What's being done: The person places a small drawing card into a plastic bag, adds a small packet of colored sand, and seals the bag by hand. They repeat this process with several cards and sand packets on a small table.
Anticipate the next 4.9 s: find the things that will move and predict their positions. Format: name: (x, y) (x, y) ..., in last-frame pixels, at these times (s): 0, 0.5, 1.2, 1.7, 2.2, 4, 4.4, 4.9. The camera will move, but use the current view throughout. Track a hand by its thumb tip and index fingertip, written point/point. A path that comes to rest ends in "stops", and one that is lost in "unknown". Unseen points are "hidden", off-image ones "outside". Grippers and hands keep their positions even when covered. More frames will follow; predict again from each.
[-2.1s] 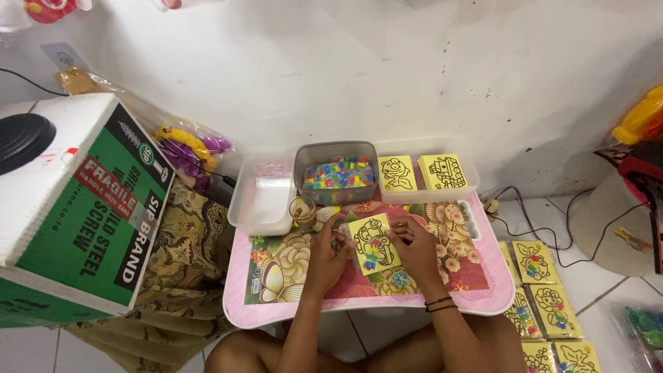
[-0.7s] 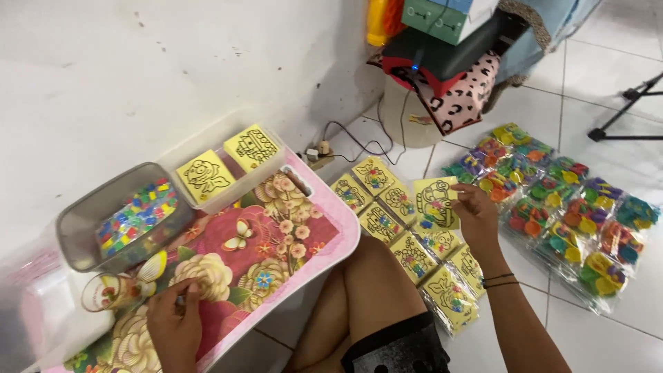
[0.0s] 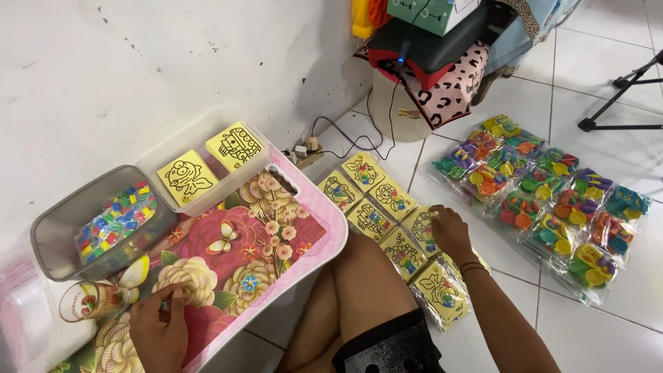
left hand: (180, 296)/(178, 288) (181, 295)/(180, 290) (183, 293)/(182, 285) (153, 305)/(157, 300) (142, 303)/(155, 297) unknown
right hand: (435, 222)/(431, 211) (416, 236)/(413, 215) (437, 208)/(433, 198) (272, 242)/(276, 242) (169, 265)/(172, 254) (187, 255)/(189, 253) (183, 250)/(181, 251) (190, 242)/(191, 245)

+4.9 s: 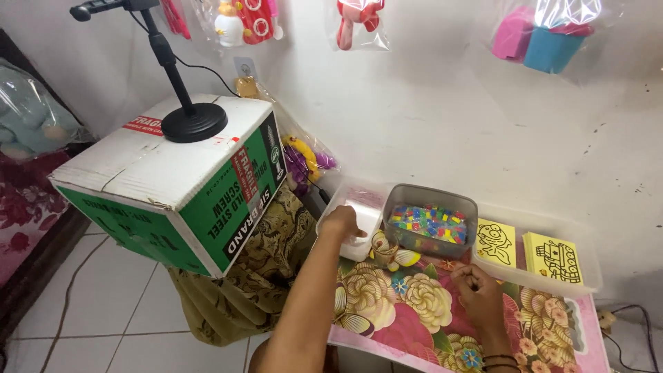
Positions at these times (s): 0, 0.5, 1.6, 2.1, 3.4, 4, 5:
clear plastic bag: hidden (359, 220) (461, 280) (447, 291) (443, 288) (448, 268) (451, 269)
left hand: (362, 238)/(348, 233) (359, 234)/(356, 229) (457, 304)/(470, 282) (440, 281)/(442, 284) (434, 273)/(432, 279) (429, 255)/(442, 272) (437, 268)/(439, 282)
right hand: (455, 277)/(452, 279) (454, 278)/(451, 279) (472, 268)/(469, 274) (458, 274)/(461, 277) (479, 271)/(467, 282) (493, 273)/(478, 268) (496, 264)/(481, 275)

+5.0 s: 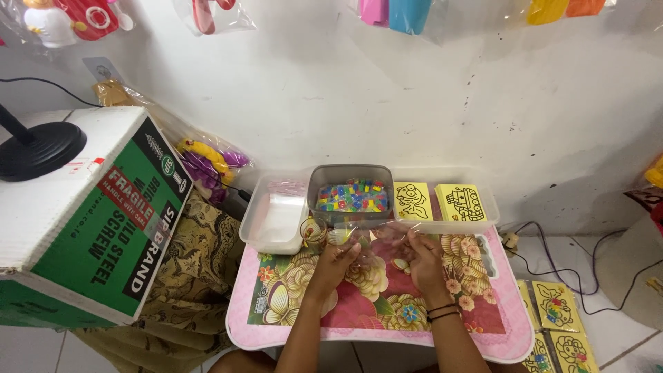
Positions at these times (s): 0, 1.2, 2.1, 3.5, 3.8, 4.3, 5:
yellow card with tank drawing: (461, 203) (461, 203) (456, 203) (456, 213) (452, 230) (454, 238) (440, 249)
right hand: (409, 228)/(398, 242) (430, 230)/(413, 234) (453, 210)/(464, 204) (472, 217)/(467, 200) (460, 232)/(462, 225) (469, 240)/(473, 229) (451, 247)/(456, 233)

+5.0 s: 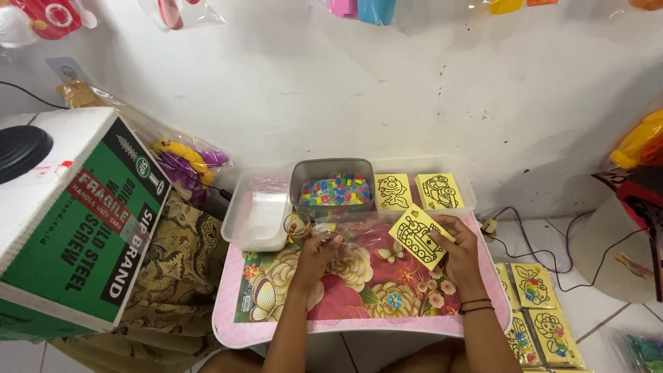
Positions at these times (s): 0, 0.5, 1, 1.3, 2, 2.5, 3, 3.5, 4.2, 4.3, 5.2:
clear plastic bag: (358, 238) (362, 241) (368, 242) (371, 244) (373, 249) (376, 250) (376, 248) (379, 249) (381, 246) (381, 247) (383, 251)
yellow card with tank drawing: (422, 236) (417, 242) (412, 248) (414, 250) (419, 248) (416, 245) (402, 248) (405, 249) (393, 245) (391, 247) (372, 251)
left hand: (341, 238)/(345, 244) (345, 241)/(350, 246) (348, 245)/(352, 253) (352, 250)/(357, 248) (352, 250)/(363, 251) (352, 253)/(363, 252) (351, 251)/(361, 253) (352, 251)/(364, 257) (355, 252)/(362, 262) (355, 251)/(362, 263) (353, 249)/(351, 271)
right hand: (432, 233)/(436, 219) (427, 237)/(433, 217) (424, 237)/(422, 227) (415, 248)/(422, 220) (419, 245)/(427, 231) (422, 238)/(430, 230) (420, 241)/(419, 227) (412, 249)/(421, 223) (419, 243)/(421, 228) (420, 243)/(422, 225) (412, 254)/(419, 219)

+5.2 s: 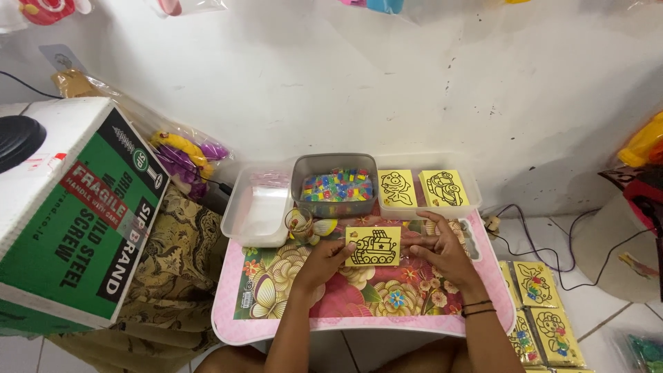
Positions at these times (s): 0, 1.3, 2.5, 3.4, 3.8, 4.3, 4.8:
clear plastic bag: (383, 246) (370, 241) (352, 235) (355, 234) (363, 240) stops
yellow card with tank drawing: (373, 246) (359, 240) (351, 236) (349, 234) (353, 239) stops
small packet of colored sand: hidden hidden (342, 182) (341, 177) (416, 219) (399, 237) (369, 235)
left hand: (354, 243)/(351, 265) (343, 243)/(351, 245) (336, 235)/(341, 251) (337, 232)/(341, 249) (337, 233)/(340, 246) (339, 232)/(344, 251) (337, 235)/(343, 250)
right hand: (413, 249)/(420, 213) (424, 239)/(420, 232) (352, 191)/(343, 189) (347, 179)/(345, 173) (430, 211)/(431, 203) (411, 238)/(411, 228) (387, 242)/(395, 218)

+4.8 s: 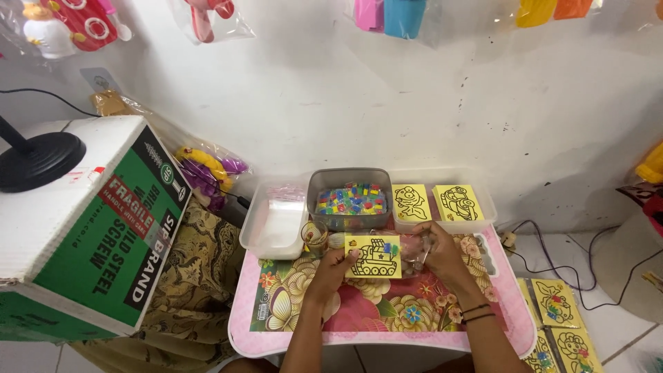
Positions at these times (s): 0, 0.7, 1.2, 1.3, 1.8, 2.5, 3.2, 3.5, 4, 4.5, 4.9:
clear plastic bag: (382, 256) (389, 264) stops
small packet of colored sand: (387, 249) (375, 255) (371, 259) (370, 259) (367, 256) stops
left hand: (356, 248)/(361, 263) (369, 255)/(353, 278) (365, 260)/(367, 270) (366, 262)/(368, 270) (367, 259)/(372, 270) (362, 259)/(369, 265) (363, 262)/(373, 264) (362, 263)/(370, 259) (360, 256)/(368, 265) stops
right hand: (405, 255)/(413, 232) (388, 252)/(399, 251) (391, 261)/(389, 255) (392, 261)/(391, 257) (389, 248)/(392, 249) (386, 253)/(394, 258) (385, 255)/(387, 253) (384, 255)/(386, 256) (385, 258)/(390, 258) stops

